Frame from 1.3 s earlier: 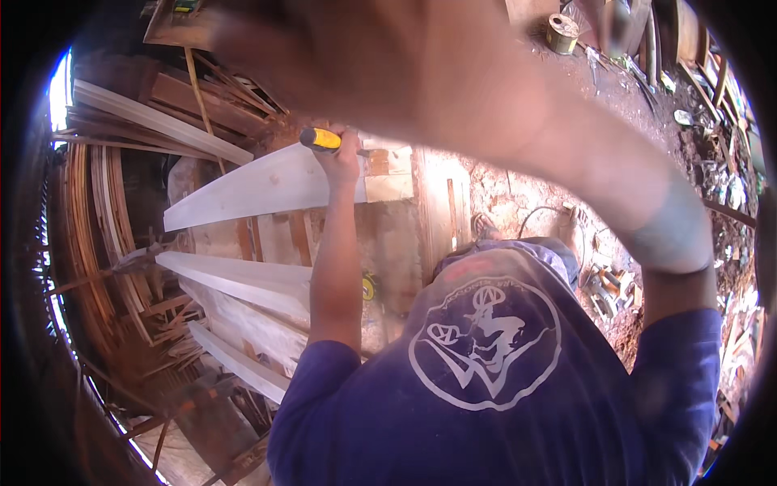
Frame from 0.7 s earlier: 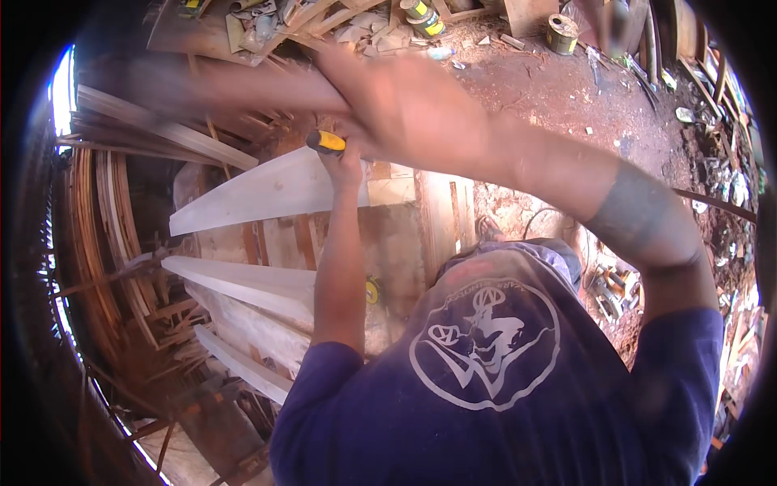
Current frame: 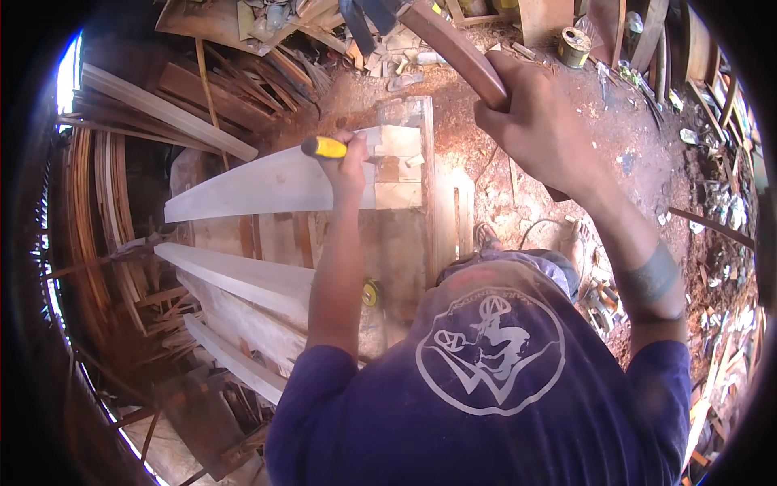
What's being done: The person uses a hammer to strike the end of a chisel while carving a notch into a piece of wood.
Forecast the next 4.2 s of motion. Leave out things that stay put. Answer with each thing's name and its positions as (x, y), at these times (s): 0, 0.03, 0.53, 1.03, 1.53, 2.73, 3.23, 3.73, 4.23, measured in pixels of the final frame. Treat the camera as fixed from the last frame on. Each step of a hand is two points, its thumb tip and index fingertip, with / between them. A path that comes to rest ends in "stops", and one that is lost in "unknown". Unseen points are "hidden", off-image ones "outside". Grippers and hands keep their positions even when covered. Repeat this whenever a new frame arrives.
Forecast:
yellow and black handled chisel: (338, 151) (339, 146) (341, 145) (349, 148) (349, 147) (334, 162) (343, 160) (347, 157) (362, 205)
claw hammer with wooden handle: (447, 45) (446, 44) (556, 52) (362, 116) (358, 89) (426, 100) (435, 97) (444, 94) (453, 92)
left hand: (362, 137)/(360, 151) (362, 134)/(360, 148) (365, 130)/(360, 144) (369, 133)/(366, 146) (371, 140)/(367, 143) (356, 145)/(351, 162) (366, 146)/(366, 159) (368, 146)/(368, 158) (381, 173)/(377, 188)
right hand: (494, 102)/(495, 86) (494, 104)/(495, 89) outside (413, 119)/(402, 100) (416, 107)/(398, 75) (473, 141)/(472, 129) (371, 35)/(360, 18) (343, 63)/(307, 22) (489, 134)/(485, 119)

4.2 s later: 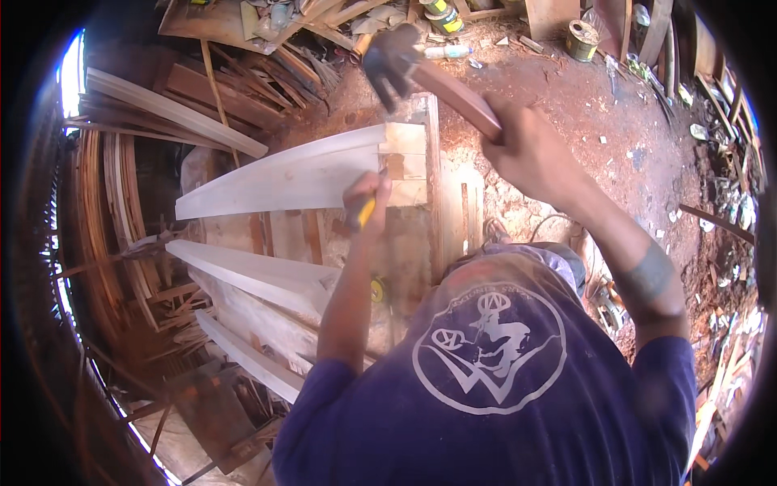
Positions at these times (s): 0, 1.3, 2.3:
yellow and black handled chisel: (365, 207) (350, 163) (355, 196)
claw hammer with wooden handle: (449, 92) (326, 98) (488, 125)
left hand: (384, 174)/(380, 189) (372, 151)/(369, 165) (380, 172)/(376, 182)
right hand: (487, 134)/(482, 119) (382, 101)/(369, 80) (521, 171)/(515, 157)

